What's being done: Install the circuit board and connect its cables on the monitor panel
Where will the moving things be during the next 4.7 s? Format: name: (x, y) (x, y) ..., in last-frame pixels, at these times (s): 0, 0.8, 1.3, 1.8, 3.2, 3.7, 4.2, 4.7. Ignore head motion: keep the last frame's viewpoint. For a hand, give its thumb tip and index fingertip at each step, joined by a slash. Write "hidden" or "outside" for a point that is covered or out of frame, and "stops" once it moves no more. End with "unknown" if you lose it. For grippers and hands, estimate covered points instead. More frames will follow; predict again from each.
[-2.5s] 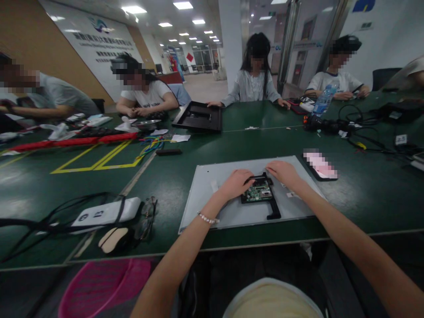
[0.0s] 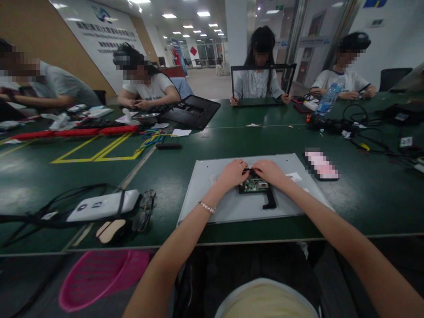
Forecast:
left hand: (248, 172)/(246, 170) (251, 173)/(253, 172) (250, 174)/(258, 168) (251, 174)/(258, 171) (268, 201)/(275, 184) stops
right hand: (255, 170)/(252, 172) (260, 173)/(254, 169) (284, 177)/(279, 174) (281, 174)/(277, 171) (285, 181)/(279, 181) (277, 176)/(276, 177) (271, 177)/(270, 177) (273, 182)/(270, 183)

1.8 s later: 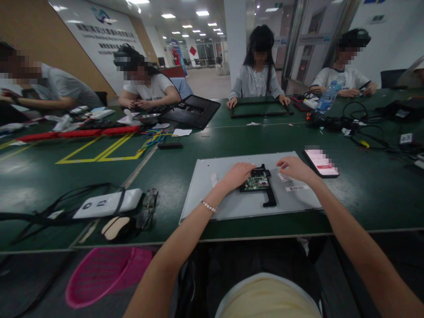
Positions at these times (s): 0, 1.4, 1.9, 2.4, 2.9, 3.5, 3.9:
left hand: (251, 171)/(257, 168) (267, 197)/(275, 181) (267, 197)/(274, 182) (267, 196)/(273, 177) (267, 195)/(273, 180) (268, 196)/(270, 184) (267, 195)/(271, 184)
right hand: (281, 171)/(277, 168) (284, 178)/(279, 178) (276, 174)/(275, 174) (271, 174)/(270, 175) (273, 180)/(270, 180) stops

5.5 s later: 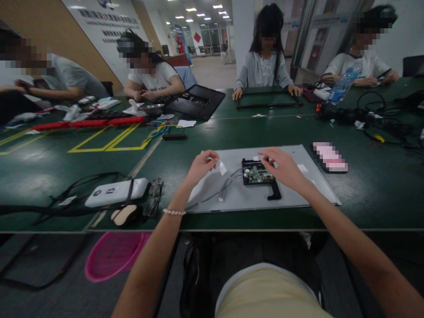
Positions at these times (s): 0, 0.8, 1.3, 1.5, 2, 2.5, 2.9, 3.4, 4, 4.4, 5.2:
long white tape strip: (221, 166) (226, 178) (229, 184) (228, 184) (229, 186) (229, 184) (226, 182) (225, 183) (228, 190) (221, 182) (221, 182)
left hand: (218, 160)/(218, 160) (223, 174)/(228, 169) (230, 180)/(227, 177) (231, 182)/(227, 178) (231, 180)/(227, 178) (229, 179)/(227, 178) (230, 189)/(230, 180) (231, 192)/(230, 181) (231, 192)/(231, 181) (238, 198)/(237, 184) (235, 196)/(233, 183)
right hand: (265, 161)/(255, 155) (234, 210)/(228, 195) (236, 211)/(229, 196) (237, 211)/(230, 196) (239, 211)/(232, 198) (237, 212)/(231, 198) (240, 212)/(232, 197) (241, 216)/(232, 198) (243, 213)/(234, 199) (285, 184)/(278, 180) (281, 192)/(277, 178)

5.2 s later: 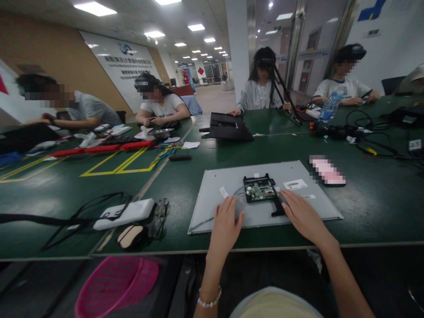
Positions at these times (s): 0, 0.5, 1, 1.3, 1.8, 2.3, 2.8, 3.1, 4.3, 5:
left hand: (241, 213)/(238, 199) (235, 209)/(229, 200) (253, 177)/(247, 168) (252, 175)/(247, 171) (253, 178)/(256, 173) stops
right hand: (284, 207)/(280, 193) (284, 208)/(279, 195) (284, 208)/(279, 195) (285, 199)/(281, 183) (282, 187)/(279, 187) (300, 181)/(295, 181) (286, 176)/(275, 169) (259, 177)/(254, 173) (278, 169)/(280, 170) (275, 173)/(272, 167)

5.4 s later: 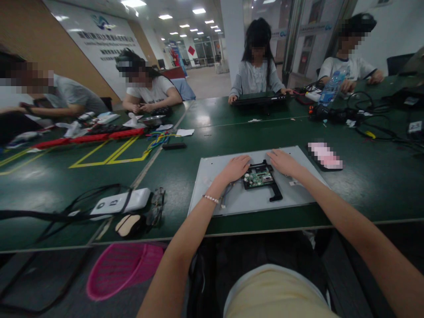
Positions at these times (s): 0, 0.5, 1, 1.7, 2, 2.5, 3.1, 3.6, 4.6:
right hand: (272, 160)/(268, 153) (272, 160)/(268, 153) (275, 157)/(272, 156) (278, 156)/(276, 158) (280, 155)/(278, 154) (280, 155)/(280, 158) (265, 159)/(262, 159) (260, 166)/(255, 167) (261, 165)/(256, 166)

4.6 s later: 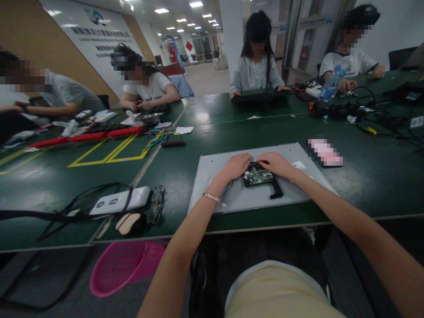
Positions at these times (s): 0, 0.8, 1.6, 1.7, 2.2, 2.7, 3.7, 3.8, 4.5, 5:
right hand: (260, 163)/(256, 164) (260, 161)/(258, 164) (260, 161)/(258, 163) (259, 160)/(259, 163) (261, 161)/(258, 162) (261, 161)/(259, 162) (267, 155)/(264, 156) (270, 153)/(267, 156) (290, 164)/(285, 161) (294, 170)/(287, 165)

